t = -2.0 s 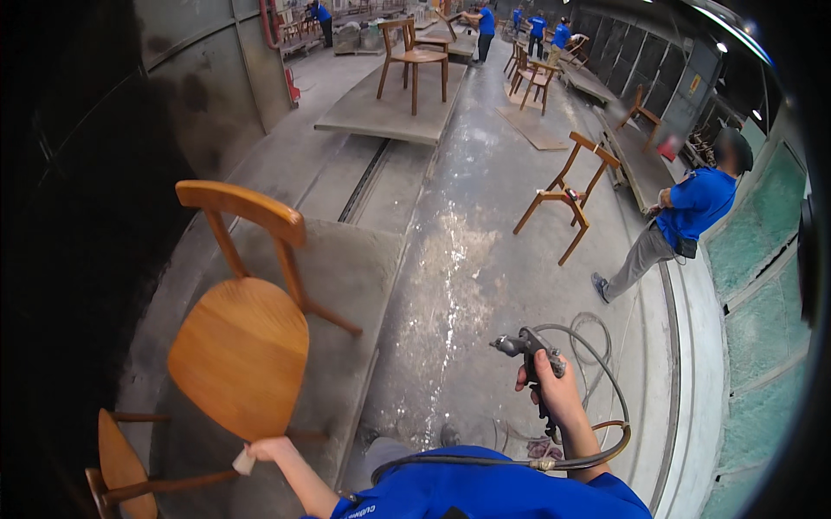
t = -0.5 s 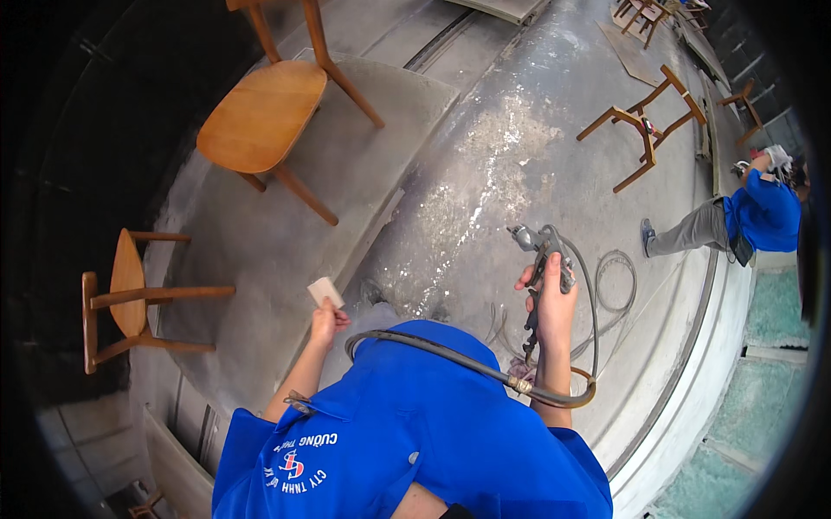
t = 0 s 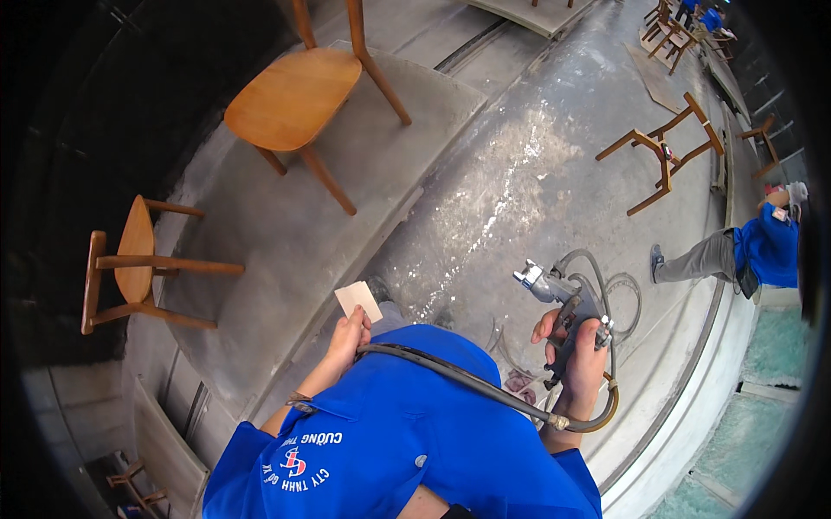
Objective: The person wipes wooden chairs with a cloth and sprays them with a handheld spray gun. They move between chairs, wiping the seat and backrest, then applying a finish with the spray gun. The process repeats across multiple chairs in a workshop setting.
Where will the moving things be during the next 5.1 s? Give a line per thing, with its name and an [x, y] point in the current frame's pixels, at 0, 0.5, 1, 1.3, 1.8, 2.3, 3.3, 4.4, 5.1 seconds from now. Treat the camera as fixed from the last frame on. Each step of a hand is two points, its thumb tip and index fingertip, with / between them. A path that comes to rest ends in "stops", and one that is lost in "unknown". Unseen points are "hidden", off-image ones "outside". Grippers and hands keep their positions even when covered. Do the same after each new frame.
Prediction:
metal spray gun with hoses: [571, 306] [556, 315] [645, 259] [677, 119] outside hidden hidden outside outside
small beige wiping pad: [358, 302] [358, 311] [327, 287] [272, 236] [321, 189] [293, 153] [369, 70] [271, 110] [212, 211]
wooden chair with rounded seat: [299, 93] [299, 93] [299, 93] [299, 93] [299, 93] [299, 93] [299, 93] [322, 58] [271, 125]
left hand: [358, 305]/[367, 327] [358, 312]/[366, 333] [333, 289]/[348, 291] [282, 233]/[294, 226] [321, 192]/[338, 199] [294, 157]/[316, 167] [361, 75]/[371, 100] [278, 107]/[286, 107] [223, 203]/[231, 203]
right hand: [598, 317]/[556, 309] [572, 317]/[546, 326] [673, 299]/[629, 271] [719, 142]/[661, 134] unknown

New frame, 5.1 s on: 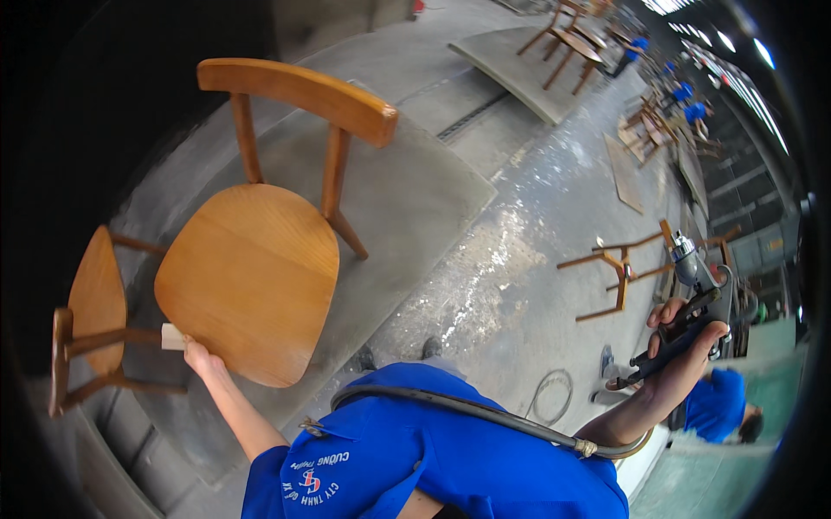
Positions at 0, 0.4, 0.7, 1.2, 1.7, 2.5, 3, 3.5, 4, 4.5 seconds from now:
metal spray gun with hoses: [699, 298] [641, 255] [599, 301] [632, 310] [650, 297] [563, 397] [411, 475] [202, 334] hidden hidden
small beige wiping pad: [173, 337] [248, 361] [344, 298] [276, 354] [263, 268] [356, 217] [337, 288] [318, 373] [271, 384] [276, 380]
wooden chair with rounded seat: [253, 266] [272, 253] [351, 211] [351, 211] [359, 192] [387, 149] stops
left hand: [186, 332]/[193, 325] [256, 345]/[260, 333] [353, 295]/[368, 290] [288, 344]/[294, 336] [277, 259]/[289, 247] [366, 213]/[375, 208] [302, 353]/[309, 355] [317, 384]/[334, 388] [276, 406]/[307, 411] [280, 402]/[313, 413]
right hand: [725, 333]/[685, 303] [658, 289]/[626, 264] [615, 324]/[588, 288] [648, 346]/[611, 303] [667, 334]/[625, 295] [556, 472]/[571, 369] [407, 506]/[408, 459] [235, 408]/[202, 281] unknown

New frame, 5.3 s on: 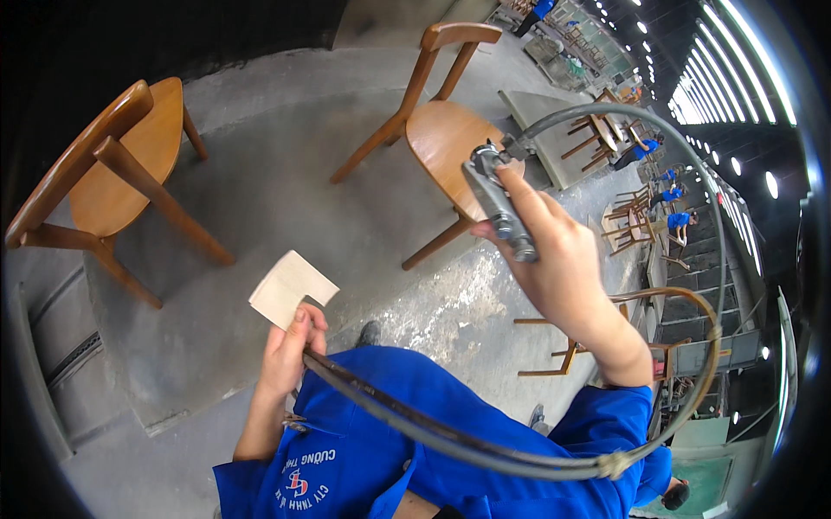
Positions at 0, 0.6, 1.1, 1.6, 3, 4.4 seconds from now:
metal spray gun with hoses: [499, 197] [374, 275] [526, 254] [564, 381] [431, 399] outside
small beige wiping pad: [292, 288] [233, 342] [251, 323] [362, 333] hidden [148, 458]
wooden chair with rounded seat: [125, 169] [125, 169] [125, 169] [125, 169] [125, 169] [177, 256]
left hand: [300, 309]/[321, 327] [243, 358]/[267, 367] [257, 342]/[276, 354] [359, 350]/[357, 370] unknown
right hand: [484, 232]/[504, 175] [368, 295]/[382, 264] [497, 265]/[540, 238] [559, 386]/[555, 371] [458, 404]/[433, 399] unknown

